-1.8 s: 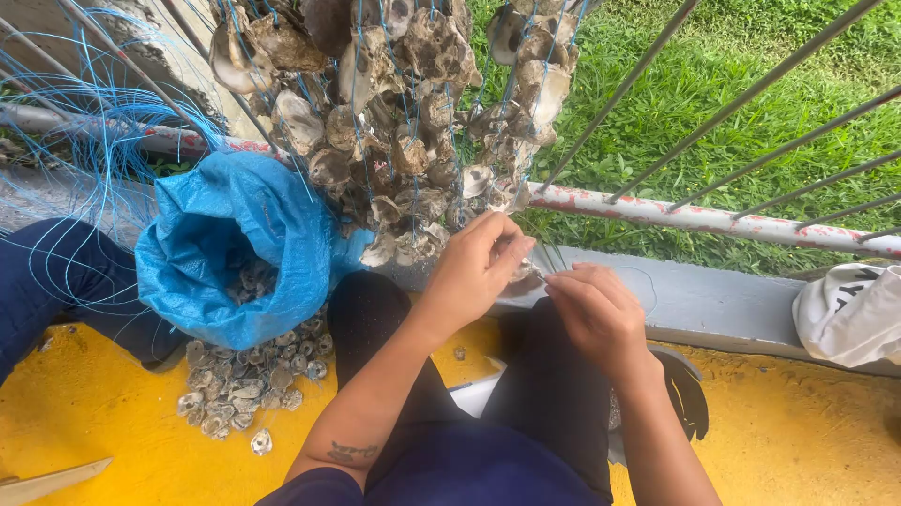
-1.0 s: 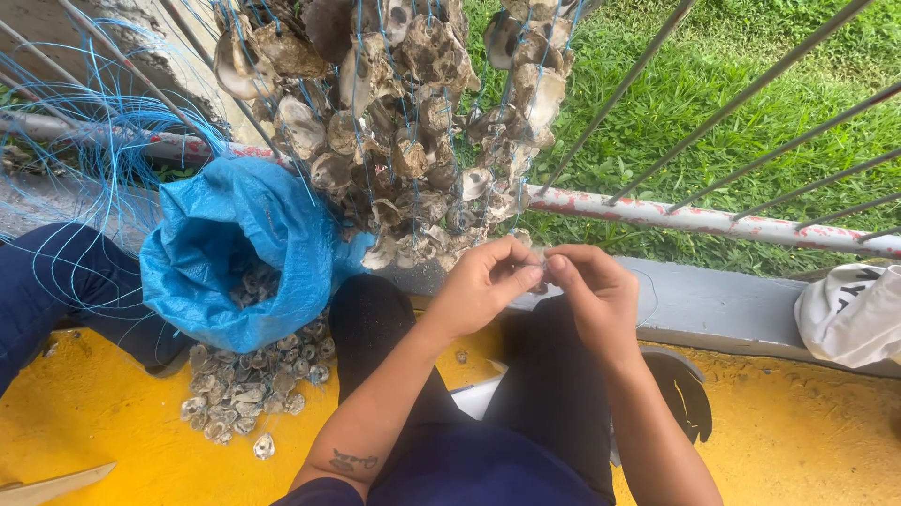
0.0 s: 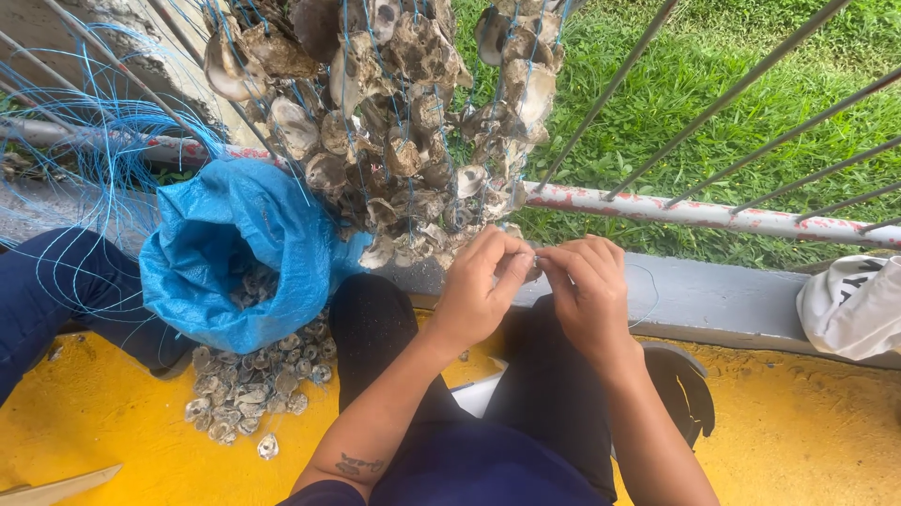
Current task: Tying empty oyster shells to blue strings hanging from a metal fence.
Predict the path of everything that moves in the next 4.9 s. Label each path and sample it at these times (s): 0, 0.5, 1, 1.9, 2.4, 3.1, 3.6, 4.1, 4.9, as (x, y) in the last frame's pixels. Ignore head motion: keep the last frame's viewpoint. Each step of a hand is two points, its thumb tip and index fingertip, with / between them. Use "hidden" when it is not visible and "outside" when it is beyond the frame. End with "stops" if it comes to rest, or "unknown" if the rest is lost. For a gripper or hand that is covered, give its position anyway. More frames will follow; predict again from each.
small oyster shell: (532, 268) (518, 273) (521, 275) (530, 271) (534, 303) (533, 297) (524, 285) (523, 283) (530, 303)
blue string strung with shells: (535, 256) (531, 260) (531, 266) (529, 256) (546, 280) (535, 280) (534, 273) stops
left hand: (527, 255)/(524, 253) (520, 250)/(520, 260) (519, 260)/(510, 261) (506, 263)/(495, 262) (538, 294)/(539, 280) (530, 289)/(528, 286) (520, 269)/(510, 269) (525, 265)/(515, 265) (529, 281)/(523, 279)
right hand: (542, 259)/(544, 255) (541, 266)/(545, 259) (547, 266)/(553, 261) (562, 255)/(562, 249) (554, 278)/(559, 271) (543, 290)/(547, 278) (554, 282)/(554, 273) (547, 297)/(549, 286) (542, 271)/(544, 267)

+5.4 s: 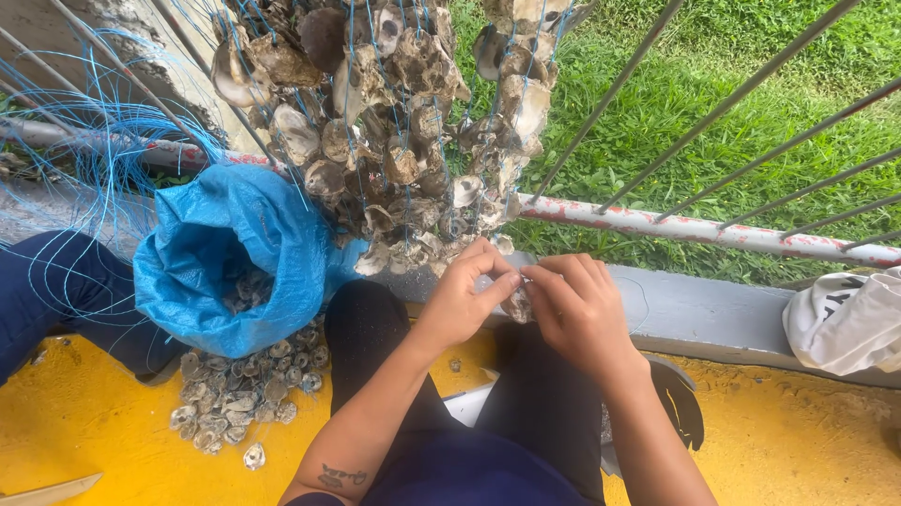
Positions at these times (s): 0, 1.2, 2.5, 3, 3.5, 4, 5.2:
small oyster shell: (517, 302) (518, 288) (510, 295) (513, 288) (490, 327) hidden hidden
blue string strung with shells: (522, 277) (520, 275) (523, 281) (516, 268) (503, 312) hidden hidden
left hand: (517, 279)/(515, 285) (509, 270)/(508, 272) (506, 267)/(494, 266) (502, 260)/(490, 262) (500, 303)/(495, 297) (496, 308)/(506, 292) (478, 308)/(483, 284)
right hand: (533, 286)/(531, 270) (540, 286)/(533, 274) (531, 289)/(540, 289) (533, 304)/(540, 304) (499, 341)/(500, 332) (490, 329)/(489, 312) outside

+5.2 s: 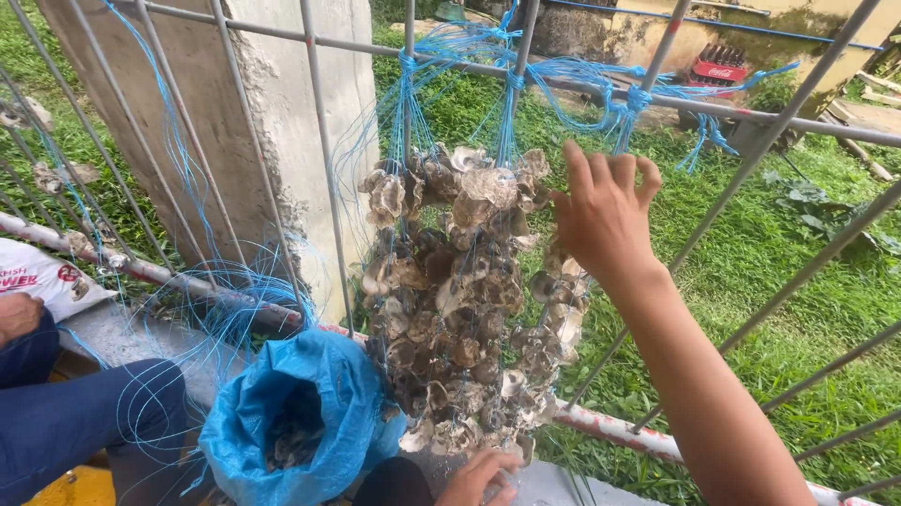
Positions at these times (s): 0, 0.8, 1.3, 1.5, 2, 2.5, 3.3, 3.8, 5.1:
long blue string: (619, 148) (539, 453) (489, 474) (483, 496) outside (552, 493) (564, 502) (570, 504) outside
left hand: (511, 487)/(517, 464) (407, 406)/(429, 412) (476, 465)/(469, 474) (457, 453)/(453, 459) outside/(521, 501) (283, 421)/(289, 426) (312, 425)/(307, 426) (311, 452)/(301, 447) (305, 443)/(295, 418)
right hand: (557, 197)/(566, 151) (604, 477)/(602, 458) outside/(487, 492) outside outside/(484, 497) outside outside outside outside

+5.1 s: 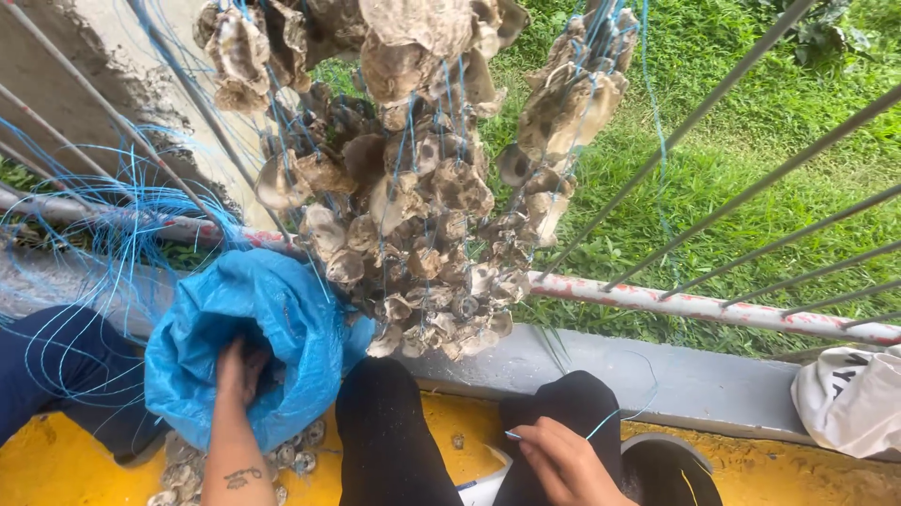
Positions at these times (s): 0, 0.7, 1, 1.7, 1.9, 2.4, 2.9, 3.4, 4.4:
long blue string: (605, 420) (617, 421) (623, 424) (626, 430) (629, 423) (635, 367) (591, 329) (576, 302) (674, 111)
large oyster shell: hidden hidden hidden (242, 363) (221, 334) (414, 285) (489, 328) (510, 340) (494, 330)
small ridged oyster shell: hidden hidden hidden hidden hidden hidden (527, 318) (561, 327) (531, 376)
left hand: (275, 366)/(257, 344) (304, 369)/(285, 348) (293, 374)/(275, 356) (243, 372)/(218, 371) (209, 351)/(184, 349) (405, 301)/(396, 267) (489, 315)/(511, 293) (490, 330)/(499, 302) (476, 315)/(463, 297)
right hand: (526, 451)/(519, 435) (523, 457)/(518, 441) (526, 456)/(522, 440) (534, 454)/(528, 440) (549, 440)/(541, 421) (599, 411)/(593, 398) (576, 364)/(574, 341) (599, 331)/(591, 341) (541, 341)/(543, 339)

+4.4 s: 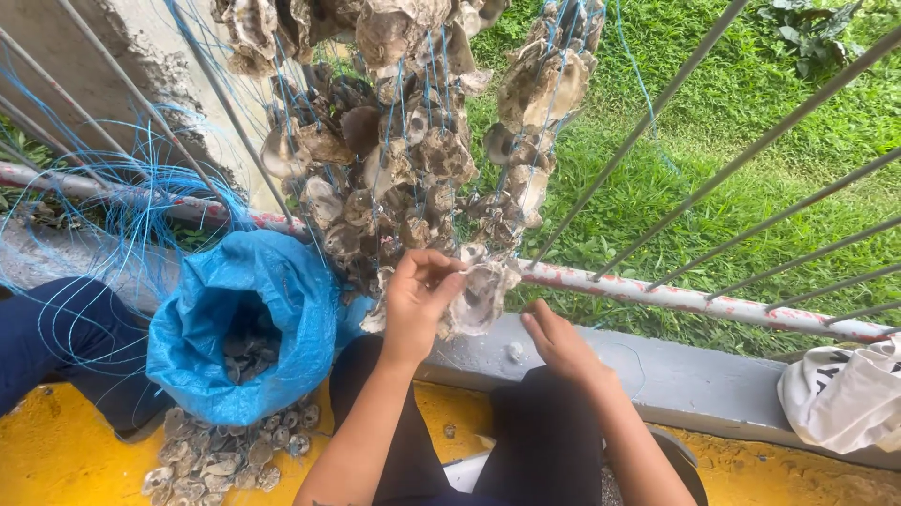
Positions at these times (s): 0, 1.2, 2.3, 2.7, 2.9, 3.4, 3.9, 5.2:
long blue string: (641, 91) (518, 293) (524, 317) (590, 262) (603, 380) (603, 399) (578, 231) (598, 31)
large oyster shell: (476, 295) (507, 325) (521, 338) (551, 358) (527, 318) (568, 237) (585, 220) (570, 82)
left hand: (459, 281)/(448, 264) (494, 296)/(476, 280) (544, 348)/(547, 309) (553, 351)/(547, 320) (533, 318)/(527, 293) (568, 239)/(565, 214) (579, 229)/(583, 190) (571, 87)/(561, 50)
right hand: (526, 318)/(529, 317) (563, 311)/(546, 284) (524, 329)/(529, 323) (630, 382)/(641, 378) (730, 395)/(725, 391) (635, 382)/(633, 379) (590, 256)/(594, 239) (650, 62)/(653, 36)

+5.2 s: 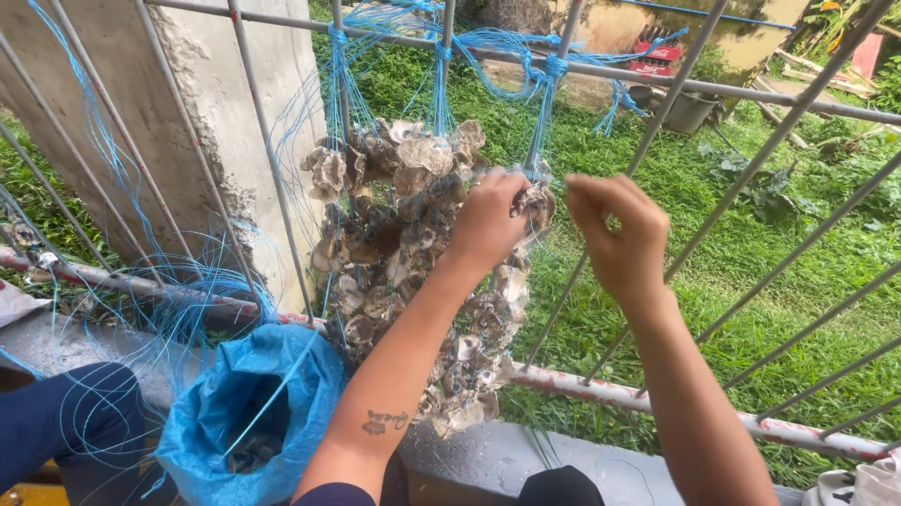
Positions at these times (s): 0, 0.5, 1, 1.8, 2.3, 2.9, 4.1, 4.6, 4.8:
long blue string: (552, 179) (531, 159) (548, 165) (554, 146) (551, 156) (544, 178) (574, 250) (569, 284) (576, 285)
left hand: (534, 211)/(526, 189) (532, 201)/(530, 181) (538, 201)/(536, 175) (552, 205)/(552, 178) (549, 207)/(548, 182) (545, 205)/(540, 178) (538, 187)/(528, 160) stops
right hand: (573, 195)/(572, 181) (554, 168)/(531, 156) (576, 173)/(555, 169) (559, 157)/(543, 153) (555, 172)/(550, 164) (559, 195)/(551, 187) (578, 316)/(561, 280) (581, 375)/(570, 366) (600, 380)/(591, 374)

